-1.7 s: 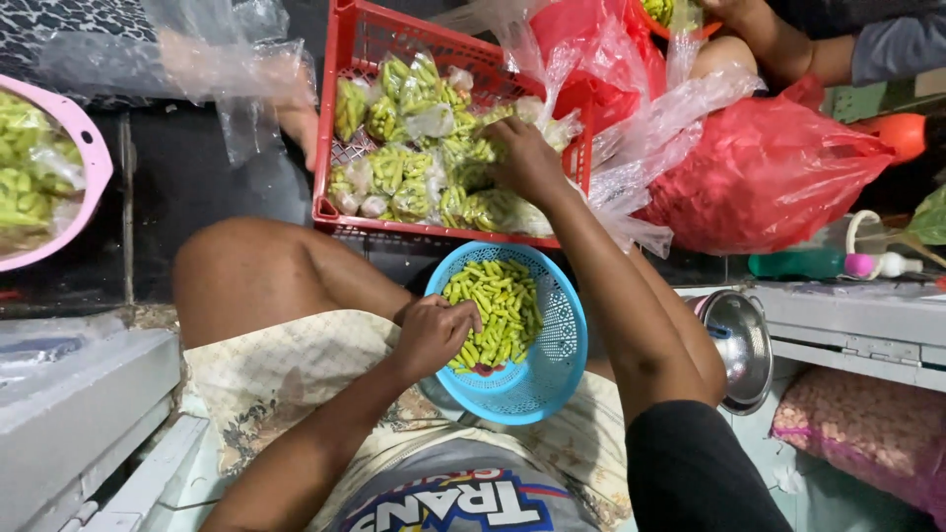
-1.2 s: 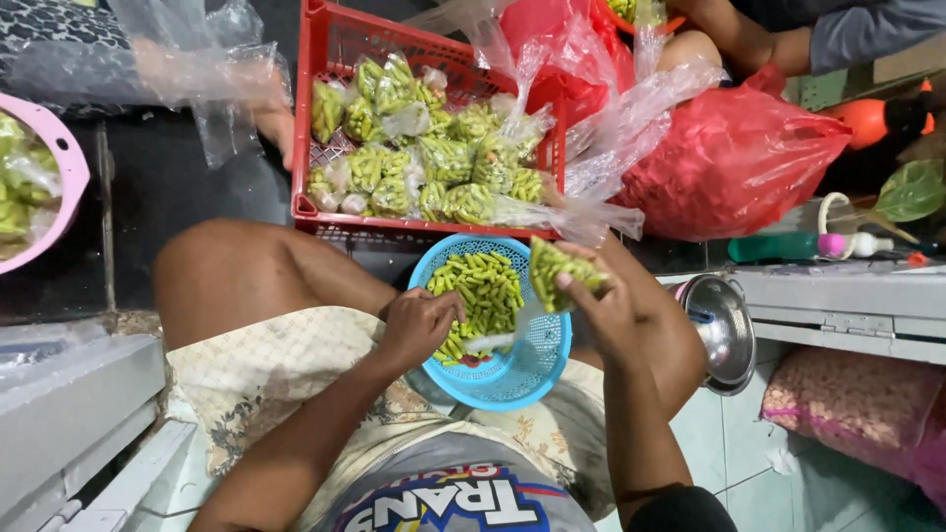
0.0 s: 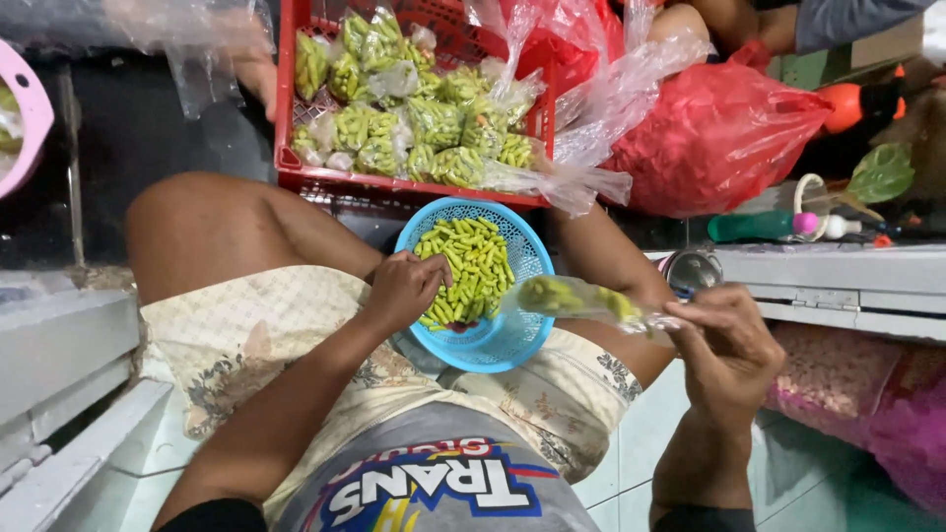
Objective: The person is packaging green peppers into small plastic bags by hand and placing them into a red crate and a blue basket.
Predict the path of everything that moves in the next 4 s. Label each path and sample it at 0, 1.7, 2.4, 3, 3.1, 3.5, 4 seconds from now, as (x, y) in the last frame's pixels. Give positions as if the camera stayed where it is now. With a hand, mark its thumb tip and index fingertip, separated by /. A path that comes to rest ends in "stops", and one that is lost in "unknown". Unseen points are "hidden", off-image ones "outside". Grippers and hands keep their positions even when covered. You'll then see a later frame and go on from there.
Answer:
small clear bag of green peppers: (485, 130) (485, 130) (508, 133) (501, 272) (498, 271) (496, 273) (561, 313)
right hand: (659, 314)/(670, 299) outside (505, 157)/(529, 114) (520, 263)/(526, 248) (524, 263)/(527, 252) (527, 262)/(529, 258) (593, 313)/(605, 311)

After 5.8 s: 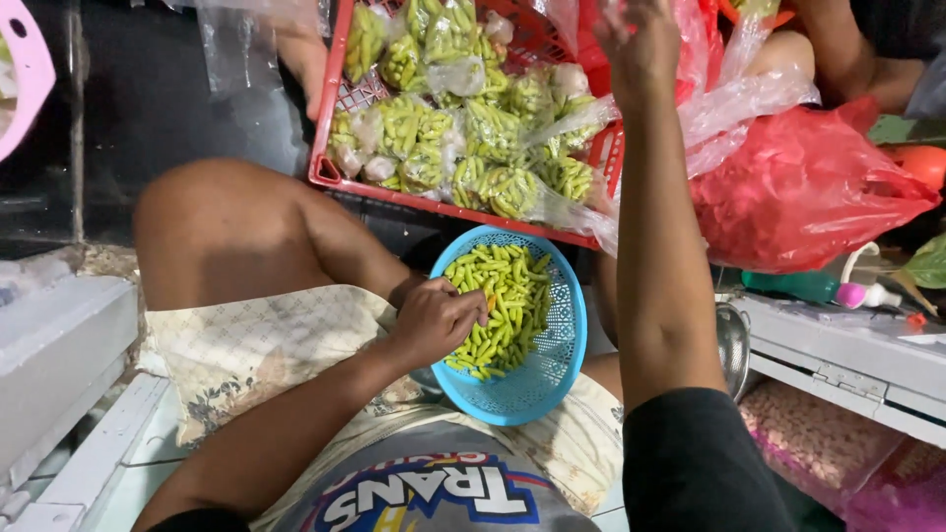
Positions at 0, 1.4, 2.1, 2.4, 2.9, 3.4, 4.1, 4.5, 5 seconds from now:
small clear bag of green peppers: (569, 177) (515, 311) (564, 362) (590, 400) (683, 427) (678, 197) outside stops
small clear bag of green peppers: (492, 130) (492, 130) (492, 130) (492, 130) (492, 130) (492, 130) (492, 130) (482, 97) (590, 217)
left hand: (479, 301)/(477, 321) (478, 295)/(474, 316) (474, 292)/(475, 311) (471, 300)/(471, 315) (469, 298)/(470, 314) (470, 285)/(474, 301) (476, 282)/(477, 303) (474, 277)/(477, 298) (464, 287)/(465, 310)
right hand: (624, 30)/outside (523, 309)/(531, 286) (594, 363)/(594, 354) (625, 388)/(628, 382) (727, 406)/(731, 401) (743, 175)/(741, 170) (623, 38)/outside (475, 123)/(487, 64) (598, 209)/(631, 157)

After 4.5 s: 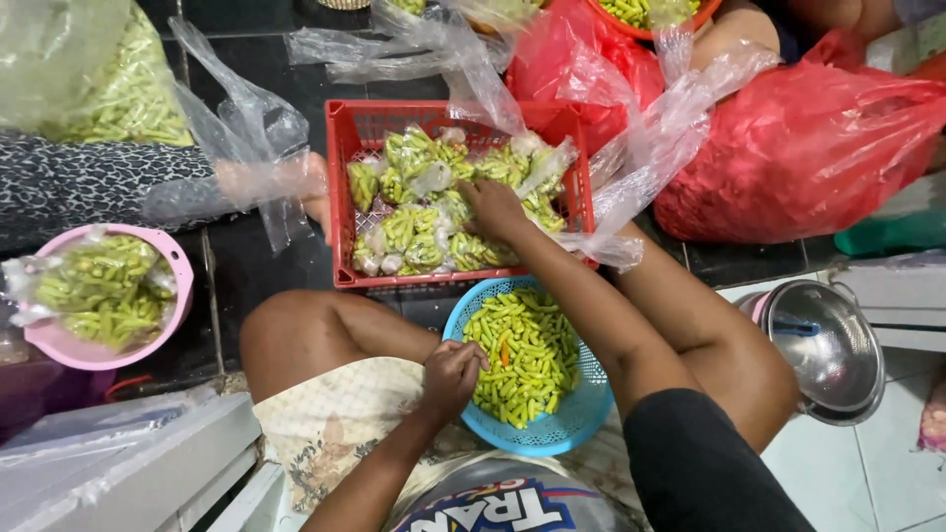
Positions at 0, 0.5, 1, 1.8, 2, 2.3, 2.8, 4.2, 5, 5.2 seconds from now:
small clear bag of green peppers: (464, 207) (539, 265) (515, 362) (561, 395) (614, 367) (584, 291) hidden hidden hidden hidden
small clear bag of green peppers: (495, 251) (495, 251) (495, 251) (495, 251) (495, 251) (495, 251) (495, 251) (542, 255) (529, 348) (513, 339)
left hand: (477, 349)/(487, 368) (476, 361)/(484, 381) (483, 363)/(489, 382) (479, 369)/(483, 388) (475, 370)/(482, 384) (473, 373)/(482, 384) (471, 366)/(478, 376) (473, 373)/(479, 392) stops
right hand: (465, 228)/(458, 184) (536, 260)/(548, 211) (534, 367)/(537, 351) (623, 397)/(630, 391) (675, 376)/(693, 376) (663, 305)/(659, 265) (641, 17)/outside (550, 277)/(554, 227) (481, 340)/(486, 340) (477, 344)/(485, 345)

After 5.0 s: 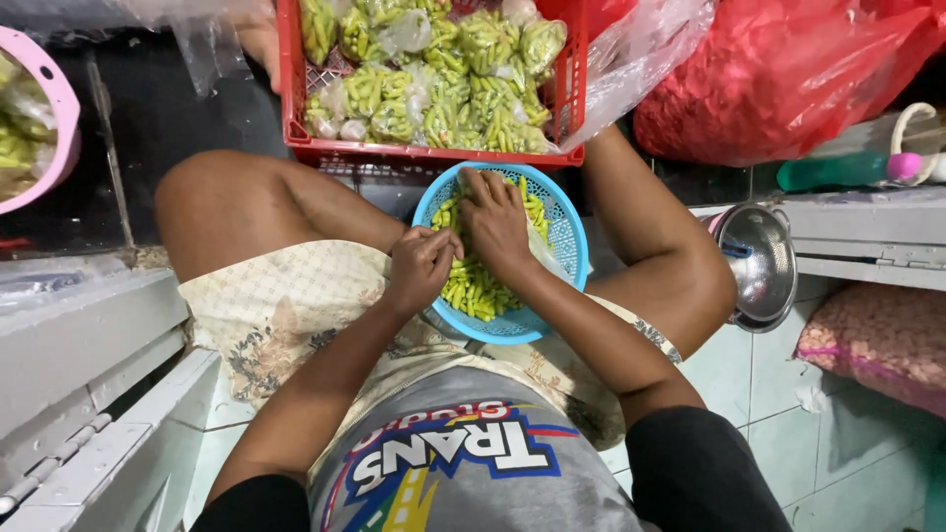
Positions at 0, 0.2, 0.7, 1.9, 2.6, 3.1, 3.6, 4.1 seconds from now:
small clear bag of green peppers: (510, 222) (498, 209) (497, 207) (497, 207) (497, 207) (497, 207) (532, 199) (516, 239)
right hand: (460, 208)/(466, 208) (460, 210)/(468, 213) (456, 230)/(459, 220) (485, 251)/(476, 234) (470, 262)/(462, 252) (554, 209)/(557, 186) (511, 200)/(529, 167) (519, 252)/(540, 221)

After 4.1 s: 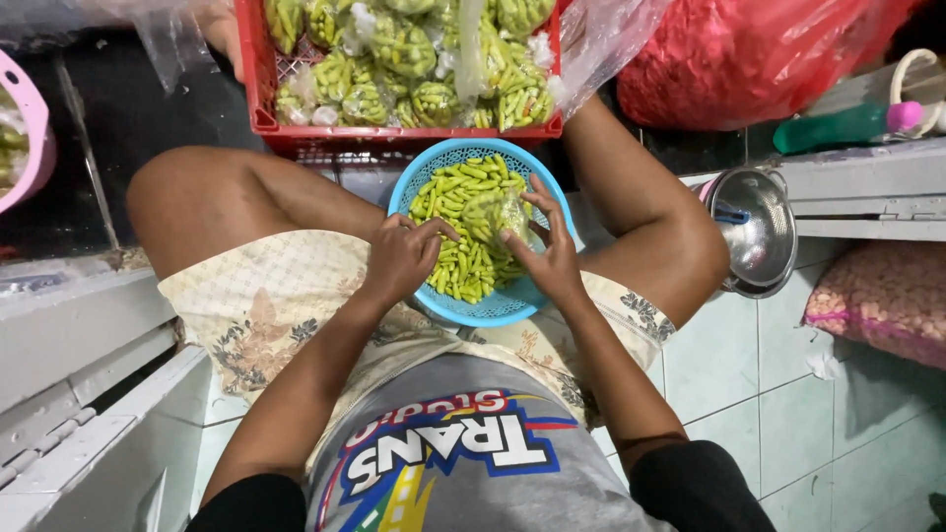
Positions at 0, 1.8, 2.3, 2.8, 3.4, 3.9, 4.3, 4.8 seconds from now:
small clear bag of green peppers: hidden outside outside (414, 29) (457, 184) (459, 195) (439, 222) (443, 234)
left hand: (436, 229)/(452, 236) (433, 235)/(446, 246) (432, 223)/(443, 234) (434, 214)/(435, 235) (439, 219)/(443, 240) (427, 218)/(442, 212) (449, 240)/(439, 221) (442, 230)/(442, 236)

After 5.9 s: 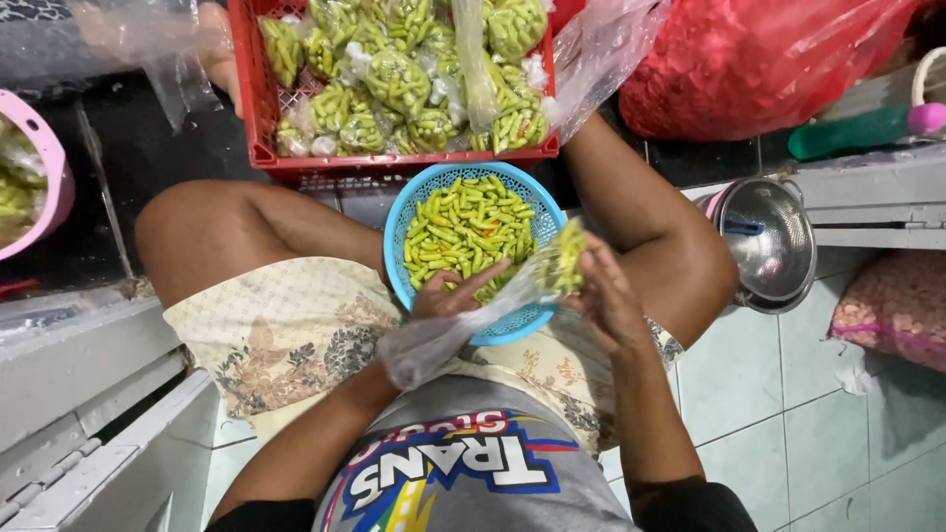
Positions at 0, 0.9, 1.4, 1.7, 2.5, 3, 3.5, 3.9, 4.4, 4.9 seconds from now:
small clear bag of green peppers: (544, 270) (519, 258) (528, 269) (595, 253) (509, 15) hidden hidden hidden hidden hidden
small clear bag of green peppers: (396, 81) (396, 81) (396, 81) (396, 81) (396, 81) (396, 81) (396, 81) (396, 81) (445, 157) (454, 242)
empty clear plastic bag: (473, 62) (473, 62) (473, 62) (473, 62) (473, 62) (451, 17) hidden hidden hidden hidden
left hand: (469, 293)/(511, 273) (409, 264)/(415, 219) (410, 267)/(410, 221) (408, 269)/(411, 222) (409, 267)/(415, 231) (409, 255)/(423, 230) (412, 244)/(434, 249) (413, 240)/(433, 250) (411, 240)/(429, 244) (414, 241)/(423, 263)
right hand: (586, 253)/(576, 231) (560, 251)/(558, 246) (632, 263)/(648, 254) (704, 263)/(725, 255) outside (450, 20)/outside outside (381, 35)/outside (424, 160)/(425, 82) (446, 237)/(435, 208)

